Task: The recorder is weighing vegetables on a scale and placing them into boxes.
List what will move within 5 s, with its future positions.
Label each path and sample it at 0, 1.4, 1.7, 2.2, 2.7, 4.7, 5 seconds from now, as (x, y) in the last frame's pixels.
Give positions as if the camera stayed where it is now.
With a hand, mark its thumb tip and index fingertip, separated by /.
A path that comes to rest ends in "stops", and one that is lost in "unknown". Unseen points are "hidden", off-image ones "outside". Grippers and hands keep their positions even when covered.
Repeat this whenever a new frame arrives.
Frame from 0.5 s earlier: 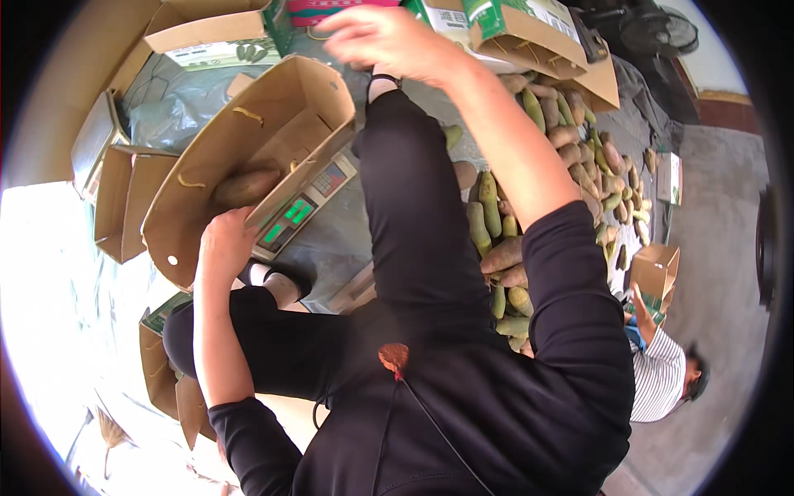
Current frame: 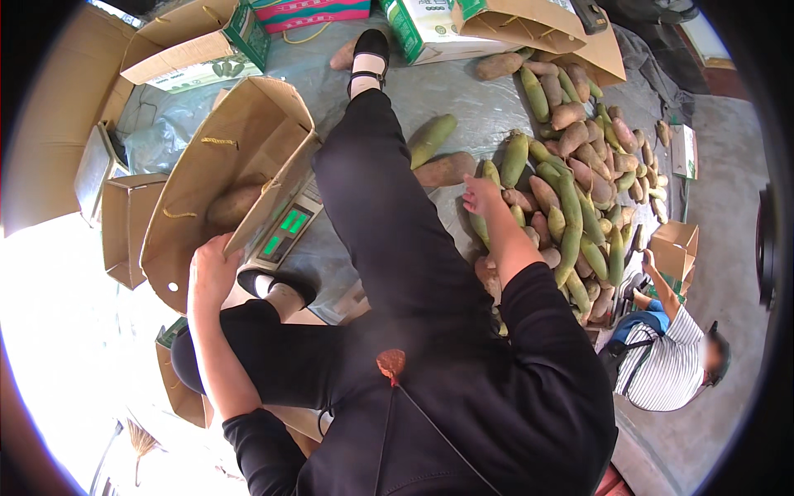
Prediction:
large brown root vegetable: (444, 170) outside (200, 166) (254, 164) (278, 156) stops
tapered green radish: hidden hidden hidden hidden hidden (480, 94) outside
left hand: (239, 253)/(236, 235) (240, 254)/(248, 236) (241, 251)/(251, 235) (247, 253)/(254, 235) (244, 253)/(241, 238) (234, 269)/(237, 260) (238, 262)/(237, 254)
right hand: (459, 176)/(463, 178) (313, 45)/outside (237, 178)/(187, 132) (277, 169)/(251, 141) (286, 64)/(281, 45) (483, 110)/(498, 84) outside

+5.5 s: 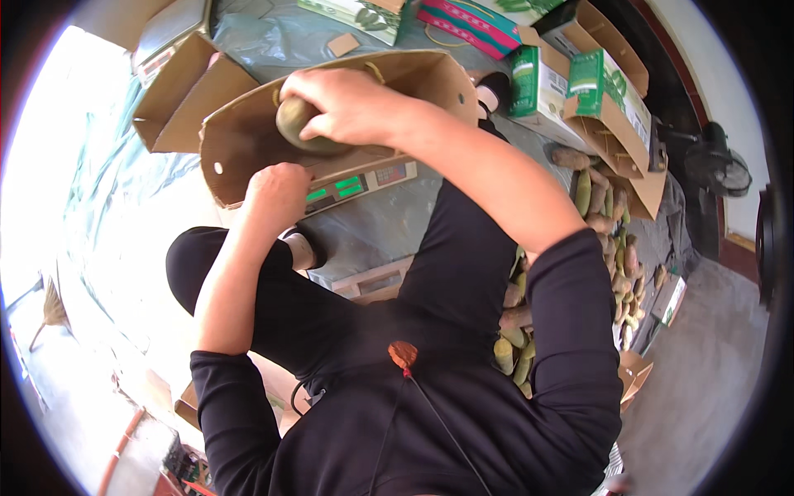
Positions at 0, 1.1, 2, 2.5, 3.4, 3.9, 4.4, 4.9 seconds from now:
tapered green radish: (301, 122) hidden (336, 157) (336, 157) hidden hidden hidden hidden
small reddish-brown root vegetable: hidden (527, 316) (535, 284) (557, 100) (370, 131) (303, 154) stops
tapered reddish-brown root vegetable: (522, 303) (522, 303) (522, 303) hidden hidden hidden (492, 292) (489, 295)
left hand: (294, 191)/(303, 186) (299, 185)/(299, 172) (301, 188)/(307, 179) (303, 191)/(312, 185) (309, 189)/(310, 187) (288, 182)/(288, 178) (300, 184)/(297, 170) (299, 191)/(301, 180)
right hand: (301, 128)/(293, 97) (498, 286)/(505, 286) (520, 293)/(543, 295) (546, 131)/(578, 88) (427, 80)/(424, 50) (506, 245)/(508, 240) (492, 291)/(501, 291) (496, 295)/(509, 296)

